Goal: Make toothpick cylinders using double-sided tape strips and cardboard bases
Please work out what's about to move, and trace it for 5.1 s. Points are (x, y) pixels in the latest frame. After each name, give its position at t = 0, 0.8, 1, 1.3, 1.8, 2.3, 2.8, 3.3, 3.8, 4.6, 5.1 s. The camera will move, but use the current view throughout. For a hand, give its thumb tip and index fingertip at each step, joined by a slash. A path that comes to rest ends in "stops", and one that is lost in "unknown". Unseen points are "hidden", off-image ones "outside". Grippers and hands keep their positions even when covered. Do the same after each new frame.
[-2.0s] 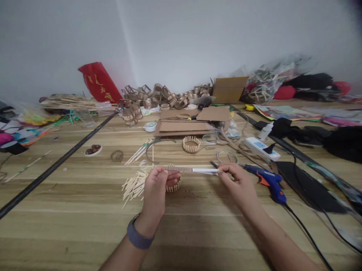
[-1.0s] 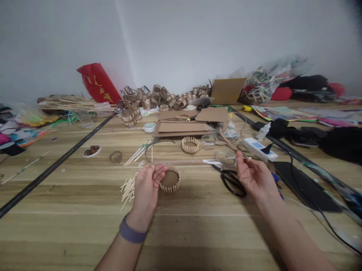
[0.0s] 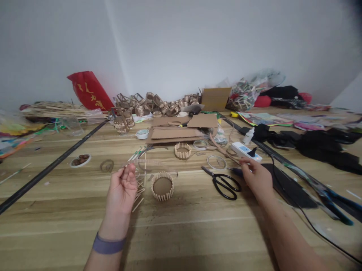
toothpick cylinder with cardboard base: (162, 186) (162, 186) (162, 186) (162, 186) (162, 186) (172, 176) (166, 180) (162, 176) stops
brown adhesive strip: (161, 167) (176, 173) (174, 172) (178, 172) (176, 196) (193, 184) (193, 187) (187, 202) stops
left hand: (125, 169)/(122, 166) (148, 173)/(146, 173) (146, 172)/(146, 172) (142, 171)/(142, 168) (128, 170)/(127, 168) (145, 167)/(145, 166) (166, 177)/(160, 167) (147, 174)/(154, 167) (157, 177)/(153, 167) stops
right hand: (243, 164)/(238, 161) (181, 179)/(181, 178) (178, 171)/(178, 174) (183, 169)/(183, 173) (167, 203)/(166, 210) (179, 175)/(182, 178) (183, 183)/(188, 191) (179, 201)/(184, 211) (180, 204)/(184, 214) stops

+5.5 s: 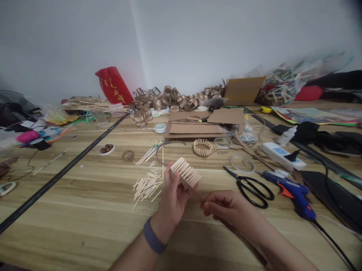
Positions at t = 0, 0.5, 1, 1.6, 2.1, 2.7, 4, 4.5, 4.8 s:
toothpick cylinder with cardboard base: (186, 173) (188, 176) (191, 178) (194, 180) (195, 181) (194, 181) (200, 187) (180, 168) (182, 169)
brown adhesive strip: (209, 206) (200, 199) (200, 199) (200, 199) (201, 199) (199, 198) (196, 207) (199, 184) (201, 188)
left hand: (178, 170)/(174, 163) (178, 169)/(180, 164) (177, 170)/(184, 165) (180, 172)/(189, 166) (183, 175)/(187, 166) (179, 169)/(180, 168) (209, 206)/(184, 167) (184, 175)/(173, 160) (183, 176)/(175, 160)
right hand: (201, 204)/(207, 217) (201, 201)/(208, 213) (203, 198)/(212, 210) (204, 196)/(205, 207) (205, 195)/(202, 201) (201, 195)/(200, 202) (201, 201)/(194, 181) (210, 188)/(209, 183) (211, 188)/(211, 191)

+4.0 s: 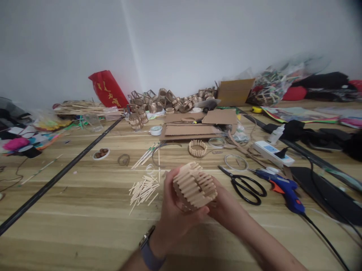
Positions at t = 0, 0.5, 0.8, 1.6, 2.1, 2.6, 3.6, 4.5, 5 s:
toothpick cylinder with cardboard base: (195, 187) (176, 169) (177, 170) (177, 170) (181, 173) (190, 179) (192, 176) (189, 179) (188, 179)
brown adhesive strip: (191, 208) (194, 185) (196, 188) (198, 193) (199, 189) (199, 194) (193, 191) (185, 188) (183, 190)
left hand: (204, 206)/(179, 169) (178, 176)/(168, 162) (178, 177)/(170, 162) (179, 175)/(170, 165) (178, 177)/(178, 170) (181, 183)/(190, 176) (179, 176)/(177, 168) (199, 194)/(178, 166) (196, 193)/(173, 165)
right hand: (196, 201)/(189, 182) (205, 187)/(204, 184) (206, 188)/(206, 191) (208, 196)/(212, 202) (210, 190)/(210, 195) (207, 188)/(209, 193) (206, 185)/(206, 191) (201, 190)/(200, 195) (201, 188)/(199, 194)

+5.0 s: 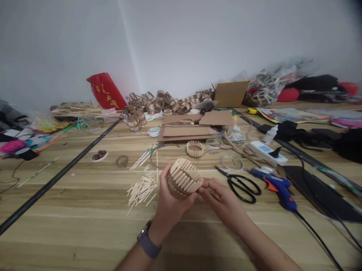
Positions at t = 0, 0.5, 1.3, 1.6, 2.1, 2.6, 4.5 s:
toothpick cylinder with cardboard base: (185, 178) (169, 169) (168, 166) (169, 166) (170, 169) (176, 183) hidden
brown adhesive strip: (180, 190) (182, 181) (183, 176) (182, 177) (182, 184) (182, 203) (186, 210)
left hand: (193, 192)/(170, 166) (180, 182)/(156, 162) (172, 175)/(165, 162) (173, 176)/(165, 161) (160, 174)/(168, 162) (156, 186)/(186, 178) unknown
right hand: (197, 187)/(196, 194) (211, 173)/(205, 173) (210, 180)/(209, 183) (209, 181)/(208, 184) (209, 187)/(210, 191) (205, 192)/(206, 198) (205, 189)/(204, 196)

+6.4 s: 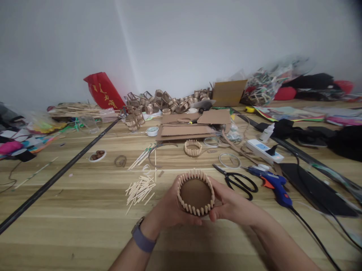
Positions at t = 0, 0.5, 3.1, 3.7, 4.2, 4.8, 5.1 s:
toothpick cylinder with cardboard base: (196, 193) (196, 199) (200, 195) (205, 202) (190, 184) (181, 167) (178, 165)
brown adhesive strip: (196, 216) (197, 222) (200, 219) (206, 228) (189, 201) (182, 178) (179, 175)
right hand: (208, 221)/(191, 177) (218, 208)/(201, 190) (222, 225)/(189, 179) (238, 222)/(188, 185) (206, 180)/(193, 176) (183, 163)/(188, 167) (182, 158)/(190, 166)

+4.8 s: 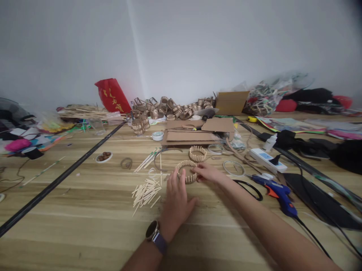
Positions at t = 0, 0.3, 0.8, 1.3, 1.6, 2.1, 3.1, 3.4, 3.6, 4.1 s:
brown adhesive strip: hidden hidden hidden (260, 121) (235, 139) (194, 186) (186, 154) (186, 157) (191, 161) (185, 162)
thin curved brown strip: hidden hidden hidden (259, 127) (251, 148) (202, 216) (203, 227) stops
left hand: (195, 197)/(185, 171) (197, 204)/(192, 181) (196, 206)/(193, 184) (196, 205)/(193, 187) (198, 196)/(199, 186) (198, 187)/(197, 198) (161, 157)/(161, 156) (163, 168)/(167, 165) (170, 177)/(177, 169) (179, 180)/(185, 174)
right hand: (188, 168)/(193, 172) (187, 163)/(195, 171) (235, 152)/(239, 152) (255, 115)/(249, 118) (228, 137)/(225, 143) (186, 185)/(185, 192) (210, 160)/(210, 157) (211, 165)/(209, 166) (210, 173)/(209, 176) (188, 182)/(191, 183)

